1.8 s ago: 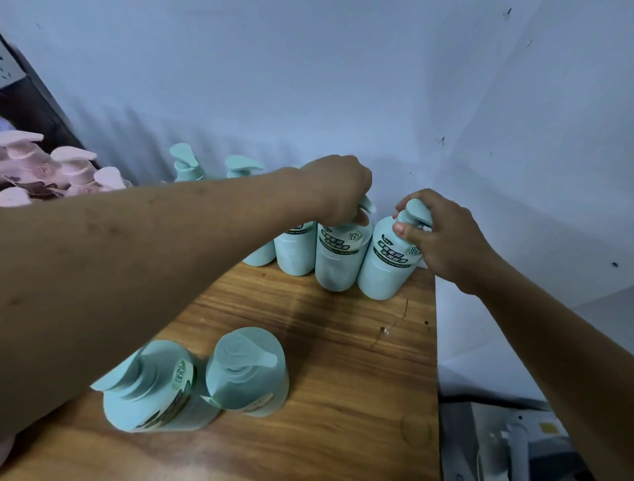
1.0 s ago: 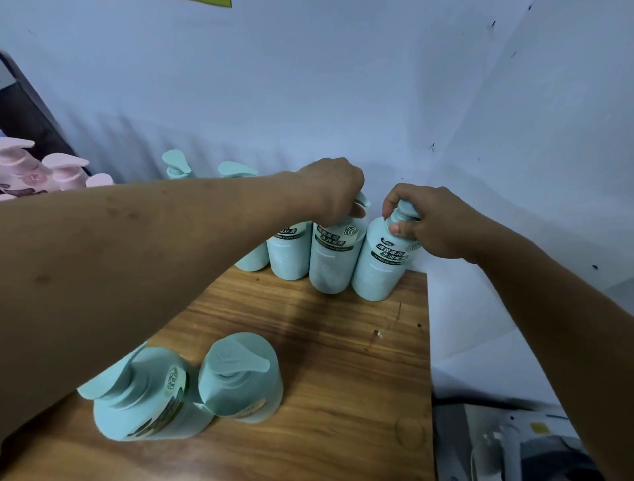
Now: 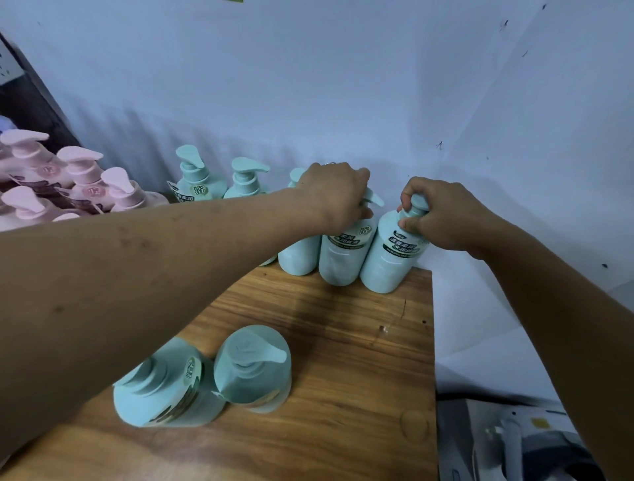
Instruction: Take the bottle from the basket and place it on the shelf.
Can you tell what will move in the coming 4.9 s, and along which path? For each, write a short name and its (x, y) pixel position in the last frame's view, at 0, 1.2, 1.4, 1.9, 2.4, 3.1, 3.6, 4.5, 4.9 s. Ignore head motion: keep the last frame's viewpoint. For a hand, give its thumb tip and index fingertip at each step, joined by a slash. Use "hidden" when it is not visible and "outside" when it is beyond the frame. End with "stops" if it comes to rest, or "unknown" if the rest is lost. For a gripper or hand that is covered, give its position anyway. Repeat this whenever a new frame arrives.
mint green pump bottle: (166, 385) (166, 385) (166, 385) (166, 385) (166, 385) (173, 395) (319, 338) (333, 329) (333, 321)
mint green pump bottle: (253, 369) (253, 369) (253, 369) (253, 369) (253, 369) (252, 382) (416, 309) (437, 278) (434, 278)
left hand: (371, 202)/(356, 181) (356, 185)/(361, 176) (357, 187)/(363, 181) (363, 190)/(367, 160) (150, 390)/(173, 333) (172, 384)/(167, 356) (335, 321)/(320, 305) (353, 317)/(349, 274) (429, 242)/(442, 174)
right hand: (401, 224)/(406, 213) (399, 225)/(402, 213) (398, 221)/(400, 207) (391, 221)/(396, 207) (209, 379)/(228, 323) (229, 363)/(236, 331) (424, 268)/(421, 256) (470, 240)/(458, 233) (463, 237)/(457, 225)

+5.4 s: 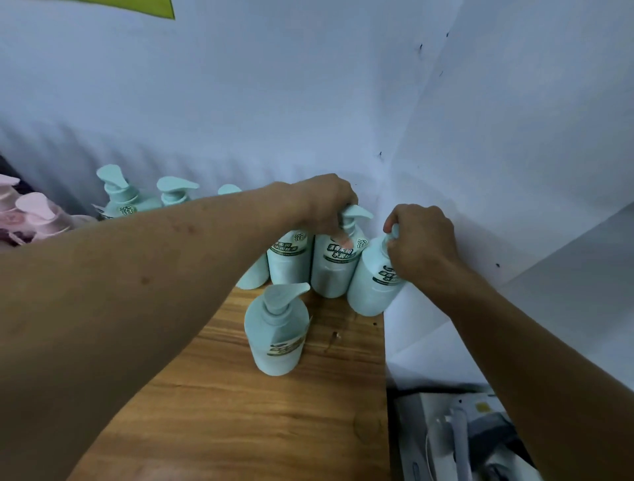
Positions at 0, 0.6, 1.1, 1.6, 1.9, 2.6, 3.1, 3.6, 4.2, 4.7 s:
mint green pump bottle: (276, 331) (276, 331) (276, 331) (276, 331) (276, 331) (278, 324) (267, 328) (119, 276) (139, 285) (123, 298)
mint green pump bottle: (377, 276) (375, 274) (379, 300) (343, 277) (316, 273) (217, 283) (175, 301) (192, 300) (196, 303) (188, 306)
left hand: (352, 243)/(341, 219) (363, 217)/(343, 212) (390, 198)/(377, 177) (173, 336)/(181, 323) (94, 201)/(104, 171) (292, 403)/(247, 315) (273, 355)/(229, 300) (116, 320)/(82, 249) (156, 293)/(126, 241) (128, 249)/(102, 252)
right hand: (398, 241)/(387, 225) (393, 241)/(384, 226) (397, 268)/(387, 257) (361, 270)/(342, 242) (317, 260)/(299, 248) (203, 246)/(199, 234) (158, 258)/(154, 243) (172, 266)/(167, 251) (186, 265)/(179, 253) (150, 327)/(191, 233)

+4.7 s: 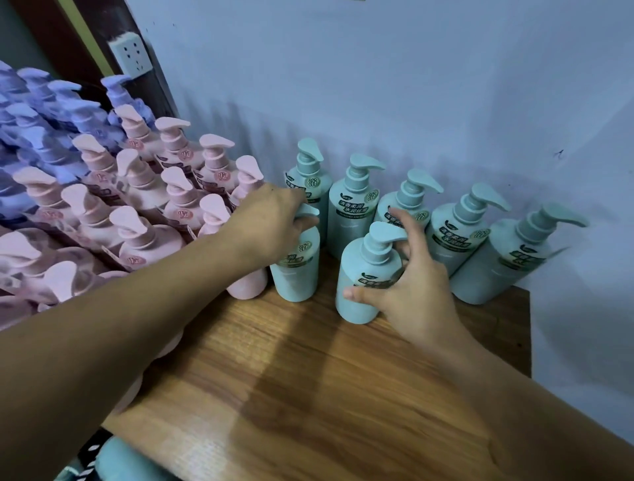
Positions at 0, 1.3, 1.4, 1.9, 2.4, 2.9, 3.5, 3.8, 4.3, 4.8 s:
mint green pump bottle: (295, 258) (293, 241) (294, 242) (297, 243) (295, 233) stops
mint green pump bottle: (367, 278) (341, 249) (341, 249) (347, 247) stops
left hand: (315, 214)/(293, 213) (311, 193)/(298, 191) (312, 196)/(300, 190) (311, 207)/(317, 181) (327, 161)/(327, 136) (307, 154)/(322, 155) (277, 215)/(294, 199) (138, 443)/(148, 424) outside outside
right hand: (335, 290)/(384, 208) (319, 248)/(360, 197) (321, 249)/(362, 199) (382, 208)/(389, 195) (382, 182)/(390, 162) (389, 189)/(392, 182) (275, 278)/(283, 287) outside outside outside

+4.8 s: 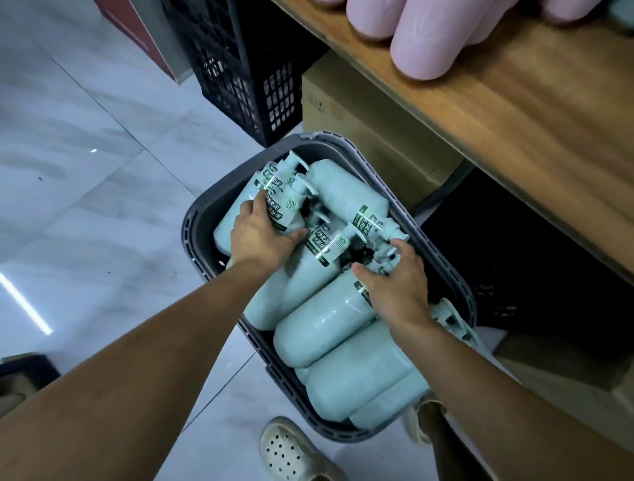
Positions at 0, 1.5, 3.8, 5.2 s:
mint green pump bottle: (272, 218) (270, 217) (563, 115) (623, 131)
mint green pump bottle: (329, 315) (333, 288) hidden outside
left hand: (306, 228)/(261, 188) (299, 243)/(259, 203) outside outside
right hand: (353, 261)/(389, 237) (341, 241)/(350, 229) unknown

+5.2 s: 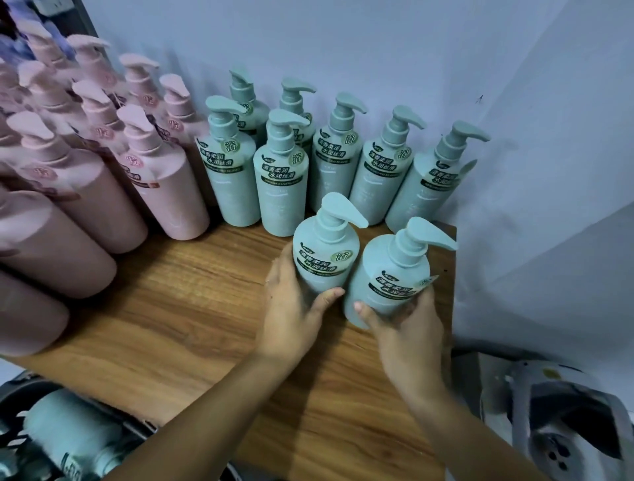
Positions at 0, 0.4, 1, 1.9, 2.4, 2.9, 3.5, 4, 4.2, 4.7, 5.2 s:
mint green pump bottle: (323, 256) (328, 201) (320, 192) (326, 189) (341, 197) stops
mint green pump bottle: (388, 278) (383, 222) (376, 213) (381, 206) stops
left hand: (343, 287)/(300, 240) (350, 229)/(304, 199) (345, 218)/(301, 203) (348, 214)/(306, 203) (274, 261)/(273, 232) outside outside outside outside outside outside
right hand: (347, 308)/(395, 265) (353, 246)/(399, 218) (350, 235)/(396, 209) (351, 227)/(398, 204) (321, 308)/(333, 277) outside outside outside outside outside outside/(73, 435)

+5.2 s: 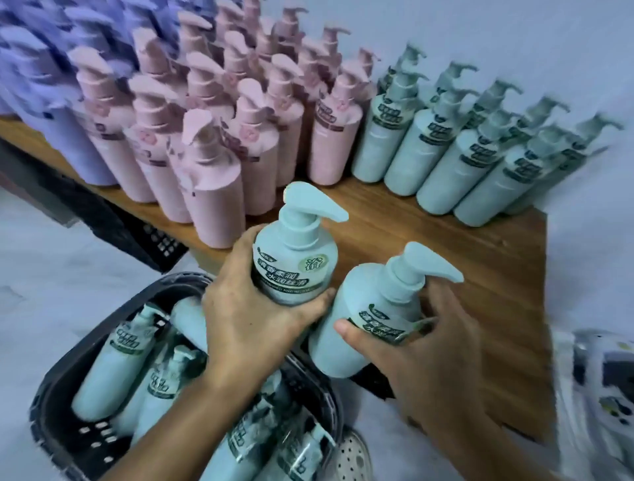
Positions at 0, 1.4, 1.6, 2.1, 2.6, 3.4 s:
mint green pump bottle: (292, 260) (471, 262) (474, 260) (453, 226) (403, 149) (370, 174)
mint green pump bottle: (371, 317) (580, 221) (569, 211) (565, 205) stops
mint green pump bottle: (160, 395) hidden hidden hidden hidden (180, 370)
left hand: (340, 299)/(289, 234) (492, 300)/(449, 252) (499, 300)/(452, 247) (474, 261)/(430, 227) (417, 183)/(386, 150) (199, 382)/(170, 358)
right hand: (338, 333)/(390, 265) (563, 228)/outside (559, 212)/(627, 174) (550, 232)/(613, 200) (418, 229)/(420, 204) (254, 414)/(265, 397)

